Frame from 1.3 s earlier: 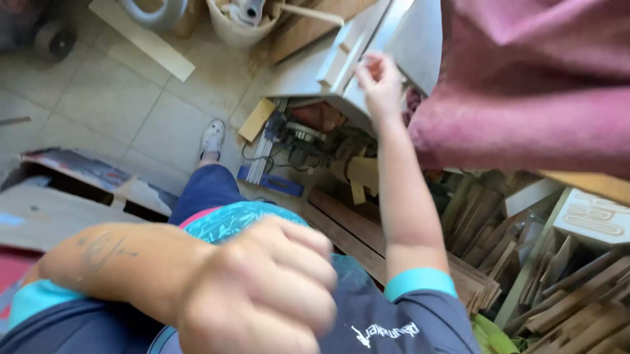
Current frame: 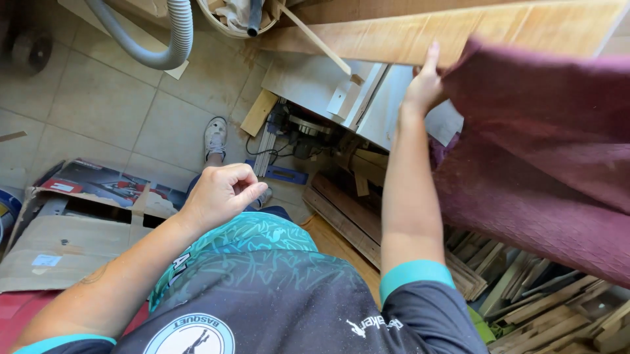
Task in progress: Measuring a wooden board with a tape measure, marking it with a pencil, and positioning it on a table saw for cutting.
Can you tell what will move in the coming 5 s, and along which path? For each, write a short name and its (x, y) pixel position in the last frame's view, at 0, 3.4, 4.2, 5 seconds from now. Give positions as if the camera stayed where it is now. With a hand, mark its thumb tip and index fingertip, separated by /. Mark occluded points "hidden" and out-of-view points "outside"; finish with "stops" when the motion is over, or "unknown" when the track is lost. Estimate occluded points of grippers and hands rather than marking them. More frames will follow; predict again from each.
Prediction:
long wooden board: (443, 35) outside outside outside
left hand: (262, 187)/(250, 197) outside outside outside
right hand: (437, 45)/(429, 59) outside outside outside

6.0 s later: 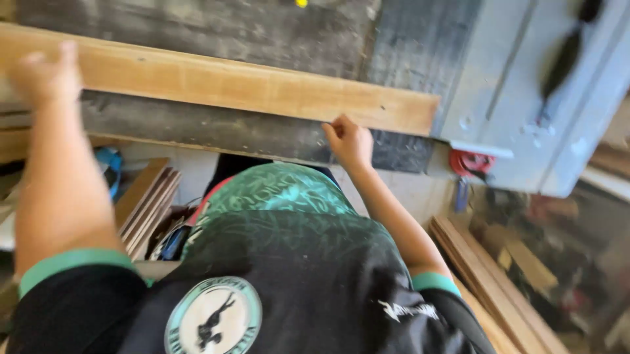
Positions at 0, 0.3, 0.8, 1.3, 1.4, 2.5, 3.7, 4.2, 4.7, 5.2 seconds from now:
long wooden board: (167, 77) (53, 65) outside outside outside (193, 68) hidden (284, 132) (179, 106) (186, 84)
red pencil: outside outside outside (175, 81) (199, 68) outside hidden hidden (103, 146) (153, 113)
yellow and black tape measure: (301, 3) (301, 3) (301, 3) (270, 1) (249, 76) (207, 5) hidden hidden (211, 18) (211, 18)
left hand: (68, 37)/(55, 74) outside outside (218, 69)/(221, 67) (239, 67)/(240, 59) outside unknown
right hand: (326, 126)/(332, 133) (322, 127)/(323, 82) (295, 53)/(304, 15) (263, 28)/outside (244, 95)/(234, 45) (301, 107)/(299, 58) (308, 243)/(328, 200) (377, 208)/(383, 201) (291, 198)/(313, 155) (322, 173)/(334, 149)

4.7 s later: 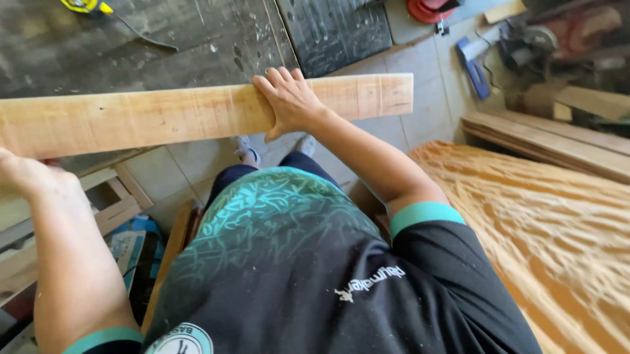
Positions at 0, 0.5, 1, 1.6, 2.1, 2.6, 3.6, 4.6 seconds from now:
long wooden board: (128, 118) (136, 106) (132, 92) (175, 118) stops
red pencil: (47, 161) (104, 131) (109, 127) (41, 99) (26, 74) outside (52, 116) (238, 68)
yellow and black tape measure: (84, 5) (84, 5) (84, 5) (55, 27) (50, 78) (32, 83) outside (339, 82)
left hand: outside (72, 112)/(85, 125) (115, 111)/(120, 122) (60, 85)/(48, 80) (65, 96)/(51, 83) outside (82, 121)/(50, 112) (257, 95)/(254, 67)
right hand: (268, 141)/(257, 83) (283, 101)/(278, 68) (228, 74)/(226, 34) (83, 48)/(55, 9) (57, 96)/(38, 59) (16, 67)/(34, 82) outside/(5, 84) (323, 62)/(340, 77)

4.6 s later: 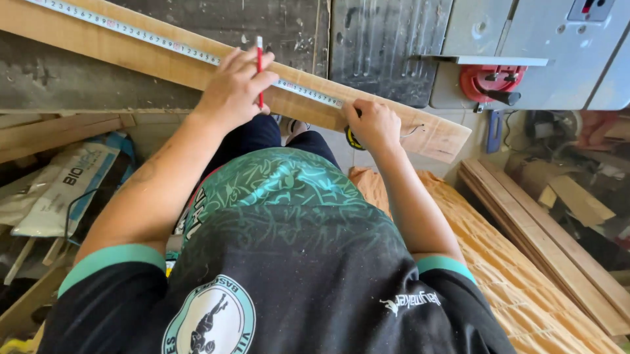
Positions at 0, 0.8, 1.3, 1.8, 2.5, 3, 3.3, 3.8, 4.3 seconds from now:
red pencil: (260, 75) (251, 63) (376, 103) (375, 103) (372, 104) (374, 104) (374, 103) (338, 93) (247, 131)
yellow and black tape measure: (355, 137) (465, 165) (460, 165) (462, 164) (460, 164) (460, 164) (460, 164) (464, 175) (363, 157)
left hand: (269, 108)/(276, 81) (273, 79)/(268, 69) (390, 109)/(387, 110) (388, 79)/(405, 47) (389, 114)/(389, 111) (390, 112)/(390, 111) (391, 111)/(390, 110) (356, 106)/(357, 98) (258, 139)/(242, 150)
right hand: (349, 104)/(359, 126) (450, 135)/(473, 139) (452, 135)/(466, 143) (454, 135)/(466, 144) (448, 139)/(465, 145) (448, 139)/(465, 144) (447, 139)/(465, 144) (445, 150)/(450, 160) (338, 138)/(337, 133)

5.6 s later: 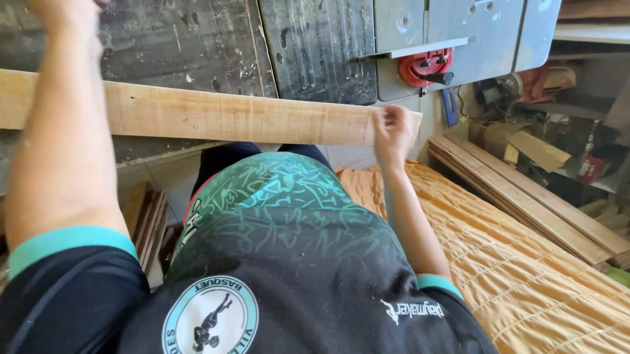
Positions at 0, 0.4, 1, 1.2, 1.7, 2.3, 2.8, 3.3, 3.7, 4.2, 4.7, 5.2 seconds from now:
long wooden board: (148, 110) (157, 115) (197, 96) (233, 69) (263, 43) (289, 47) (270, 57) (271, 57) (284, 56) (283, 47) (281, 32) (279, 26)
red miter gauge: (426, 66) (426, 66) (426, 66) (426, 66) (426, 66) (426, 66) (429, 72) (427, 74) (426, 73) (427, 68) (426, 56) (424, 50)
left hand: outside outside/(58, 7) (193, 139)/(172, 51) (241, 107)/(242, 26) (293, 69)/outside (337, 70)/outside (332, 71)/(340, 4) (339, 76)/(337, 4) (385, 84)/outside (395, 64)/(424, 13) (400, 51)/(426, 1) (400, 46)/outside
right hand: (378, 112)/(383, 111) (410, 132)/(408, 140) (510, 100)/(498, 109) (549, 64)/(543, 80) (565, 21)/(565, 34) (552, 22)/(550, 28) (417, 105)/(445, 64) (413, 105)/(445, 64) (416, 104)/(448, 62) (416, 99)/(450, 60) (415, 90)/(446, 50) (412, 87)/(444, 43)

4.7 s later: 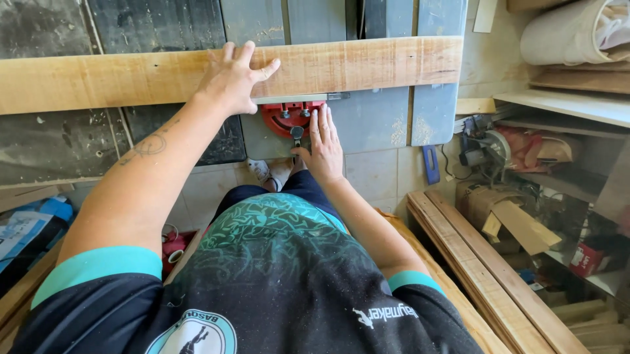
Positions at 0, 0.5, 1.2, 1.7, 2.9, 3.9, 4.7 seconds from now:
long wooden board: (187, 77) (186, 71) (183, 66) (170, 61) (172, 40) (174, 17) (139, 9)
red miter gauge: (292, 115) (291, 109) (291, 105) (290, 102) (288, 85) (285, 64) (285, 55)
left hand: (254, 108)/(278, 63) (253, 104)/(275, 56) (257, 101)/(274, 51) (257, 95)/(272, 46) (254, 76)/(268, 22) (251, 55)/outside (249, 51)/outside
right hand: (292, 147)/(313, 111) (290, 143)/(312, 105) (290, 141)/(312, 101) (289, 130)/(315, 95) (288, 113)/(315, 78) (285, 94)/(312, 56) (421, 50)/(442, 19)

